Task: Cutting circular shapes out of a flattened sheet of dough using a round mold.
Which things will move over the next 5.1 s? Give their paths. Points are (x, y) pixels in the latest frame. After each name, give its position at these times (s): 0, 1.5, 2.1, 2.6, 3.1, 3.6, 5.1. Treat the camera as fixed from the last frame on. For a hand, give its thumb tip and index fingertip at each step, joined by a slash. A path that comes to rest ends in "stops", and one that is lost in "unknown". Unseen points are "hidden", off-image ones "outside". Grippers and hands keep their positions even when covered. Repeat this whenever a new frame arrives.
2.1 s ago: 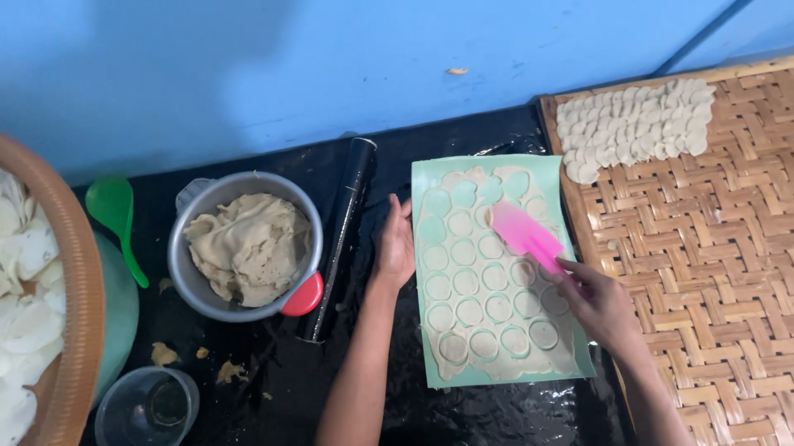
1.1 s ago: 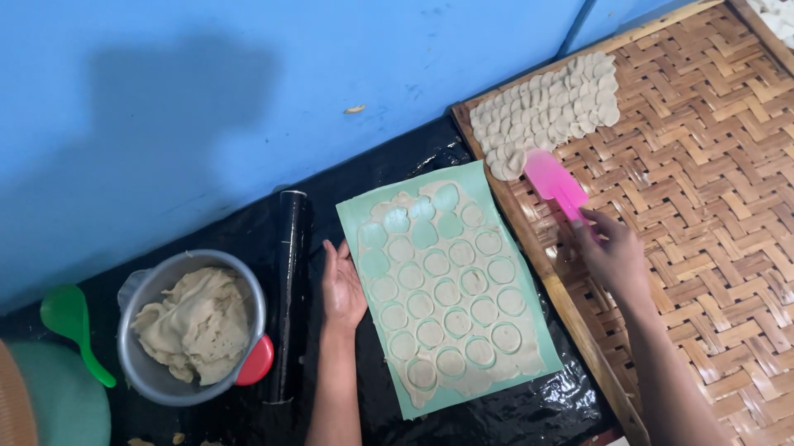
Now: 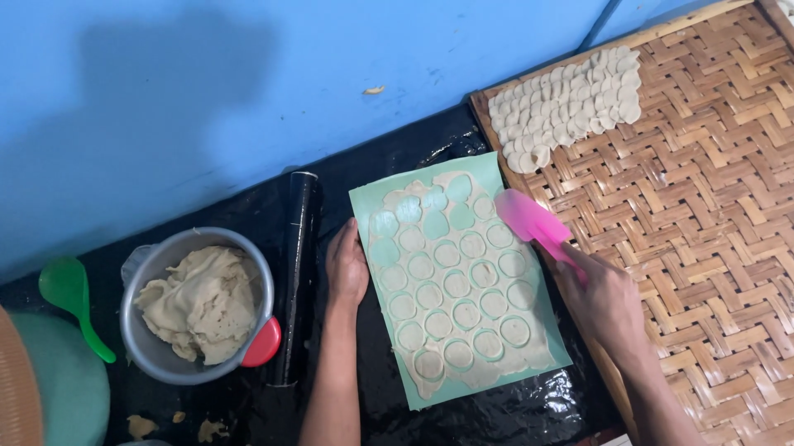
pink spatula: (536, 223) (591, 174) (546, 200) (467, 237) (464, 239) (450, 244) (623, 172)
round dough piece: (484, 207) (555, 145) stops
round dough piece: (411, 238) (411, 238) (411, 238) (411, 238) (411, 238) (413, 230) (567, 143)
right hand: (562, 264)/(566, 242) (610, 217)/(613, 204) (577, 246)/(581, 223) (504, 281)/(502, 253) (499, 280)/(496, 254) (494, 285)/(491, 264) (633, 224)/(644, 202)

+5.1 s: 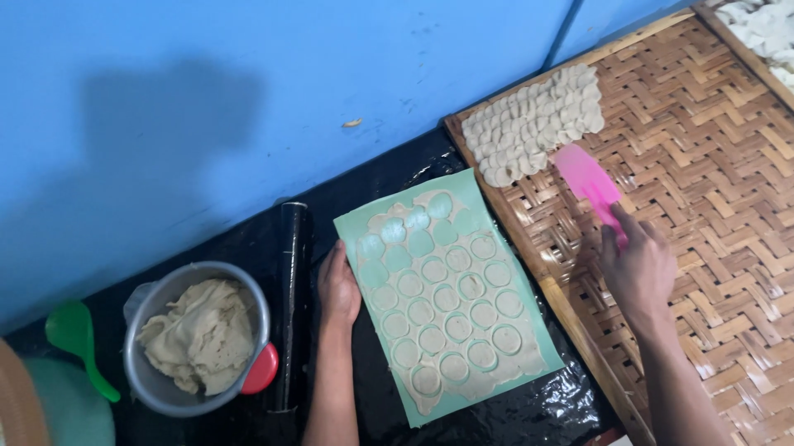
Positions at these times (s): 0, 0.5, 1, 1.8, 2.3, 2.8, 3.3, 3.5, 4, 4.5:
pink spatula: (589, 182) (515, 241) (513, 242) (518, 225) (579, 173) (575, 175) (486, 246) (487, 246) (479, 250) (490, 233)
green sheet with flattened dough: (445, 295) (423, 277) stops
round dough piece: (483, 247) (483, 247) (483, 247) (479, 206) (556, 145) (540, 152) stops
round dough piece: (458, 258) (458, 258) (458, 258) (458, 258) (458, 258) (458, 258) (458, 258) (458, 258) (426, 243) (445, 219)
left hand: (337, 244)/(356, 234) (317, 223)/(335, 215) (317, 225)/(335, 216) (313, 225)/(338, 218) (315, 224)/(341, 217) (315, 225)/(340, 217) (311, 227)/(338, 214) stops
right hand: (604, 230)/(613, 208) (548, 281)/(552, 258) (541, 281)/(546, 259) (555, 269)/(550, 257) (596, 212)/(602, 199) (597, 217)/(603, 199) (523, 281)/(522, 258) (522, 281)/(520, 258) (518, 281)/(517, 263) (531, 272)/(526, 256)

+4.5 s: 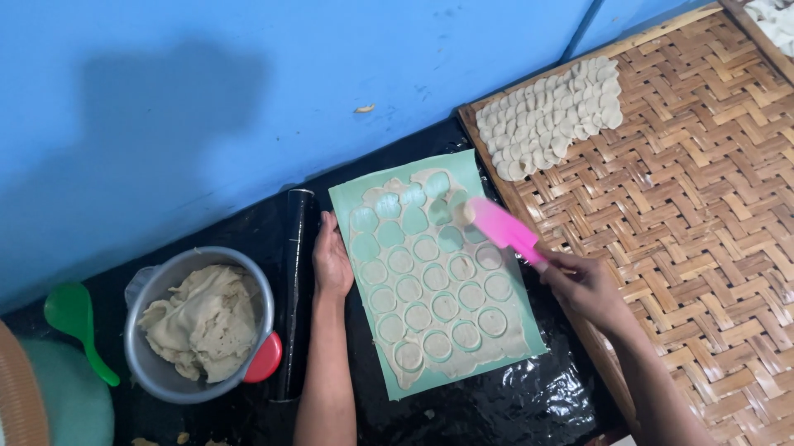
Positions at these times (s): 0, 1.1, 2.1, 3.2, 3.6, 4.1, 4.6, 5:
pink spatula: (505, 229) (588, 195) (526, 241) (520, 244) (516, 245) (504, 242) (624, 168) (624, 168)
green sheet with flattened dough: (435, 273) (437, 274) (444, 262) (413, 240) stops
round dough piece: (464, 214) (562, 149) hidden hidden hidden hidden hidden hidden
round dough piece: (489, 258) (489, 258) (489, 258) (489, 258) (489, 258) (467, 227) (601, 139) (594, 130)
left hand: (322, 215)/(353, 204) (335, 219)/(355, 207) (360, 292)/(370, 266) (332, 255)/(345, 236) (333, 256)/(346, 236) (322, 253)/(346, 235) stops
right hand: (546, 271)/(540, 254) (606, 244)/(614, 223) (558, 294)/(562, 272) (550, 289)/(553, 266) (546, 288)/(549, 265) (545, 286)/(538, 270) (634, 215)/(639, 202) (633, 209)/(641, 195)

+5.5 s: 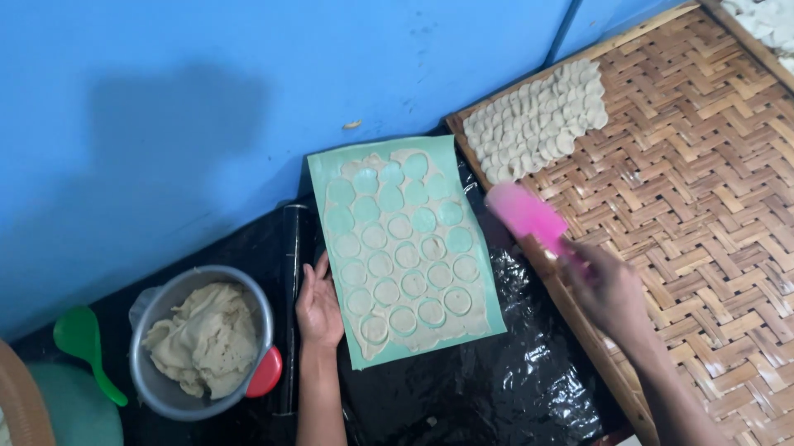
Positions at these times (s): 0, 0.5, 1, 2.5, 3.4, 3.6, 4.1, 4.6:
pink spatula: (528, 217) (499, 263) (511, 269) (613, 160) (487, 260) (491, 268) (486, 271) (482, 273)
round dough piece: (465, 268) (465, 268) (465, 268) (586, 135) (564, 137) stops
left hand: (302, 264)/(336, 245) (303, 268)/(332, 246) (302, 269)/(330, 246) (308, 263)/(335, 243) (330, 254)/(337, 233) stops
right hand: (572, 257)/(570, 238) (539, 303)/(538, 278) (552, 307)/(549, 284) (624, 201)/(632, 187) (527, 298)/(526, 274) (531, 308)/(529, 284) stops

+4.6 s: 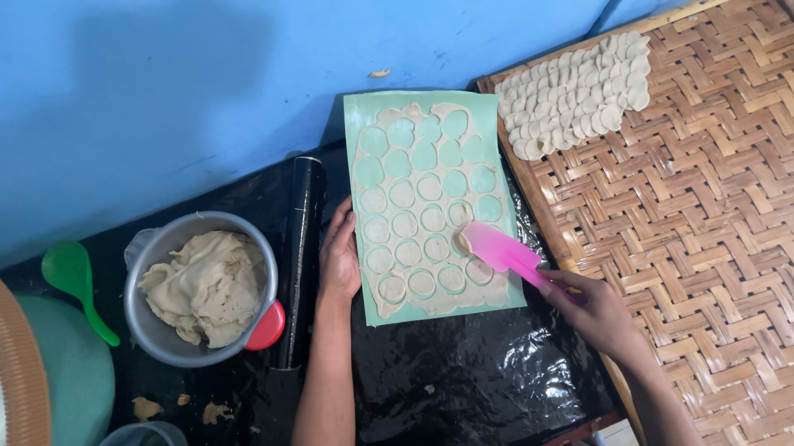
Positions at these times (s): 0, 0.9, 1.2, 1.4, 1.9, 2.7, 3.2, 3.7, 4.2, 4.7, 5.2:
pink spatula: (502, 251) (664, 142) (659, 143) (671, 137) (469, 243) (458, 227) (451, 232) (604, 173) (666, 140) (700, 137) (450, 240)
round dough piece: (462, 240) (633, 109) (624, 115) (624, 115) (624, 115) (624, 115) (624, 115) (624, 115) hidden hidden hidden
round dough piece: (404, 224) (404, 224) (404, 224) (404, 224) (404, 224) (404, 224) (408, 214) (587, 137) (643, 105) (629, 111) (629, 111)
right hand: (545, 290)/(545, 271) (665, 191)/(675, 180) (663, 187)/(673, 174) (675, 190)/(687, 169) (517, 289)/(513, 262) (494, 275)/(492, 250) (490, 275)/(486, 258) (614, 226)/(614, 210) (674, 188)/(680, 180) (698, 193)/(711, 174) (496, 282)/(493, 257)

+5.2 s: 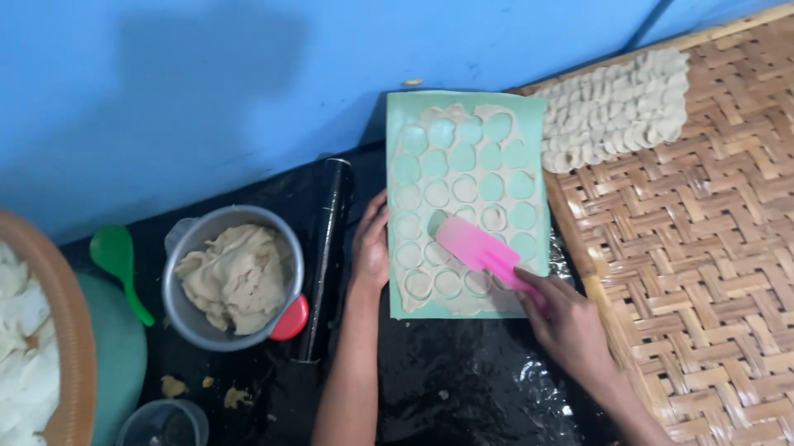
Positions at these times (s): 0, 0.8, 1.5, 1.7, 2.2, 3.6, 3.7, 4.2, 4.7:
pink spatula: (478, 248) (456, 234) (448, 235) (468, 225) (596, 197) (457, 210) (457, 210) (447, 213) (509, 206)
round dough piece: (408, 225) (408, 225) (408, 222) (425, 203) (567, 166) (555, 172) stops
round dough piece: (407, 197) (407, 197) (407, 197) (407, 197) (407, 197) (407, 197) (407, 197) (412, 196) (483, 176)
right hand: (523, 294)/(521, 268) (495, 278)/(494, 253) (487, 277)/(483, 259) (507, 271)/(501, 252) (614, 249)/(621, 233) (487, 258)/(489, 235) (486, 259)/(488, 235) (476, 259)/(479, 236) (539, 260)/(539, 239)

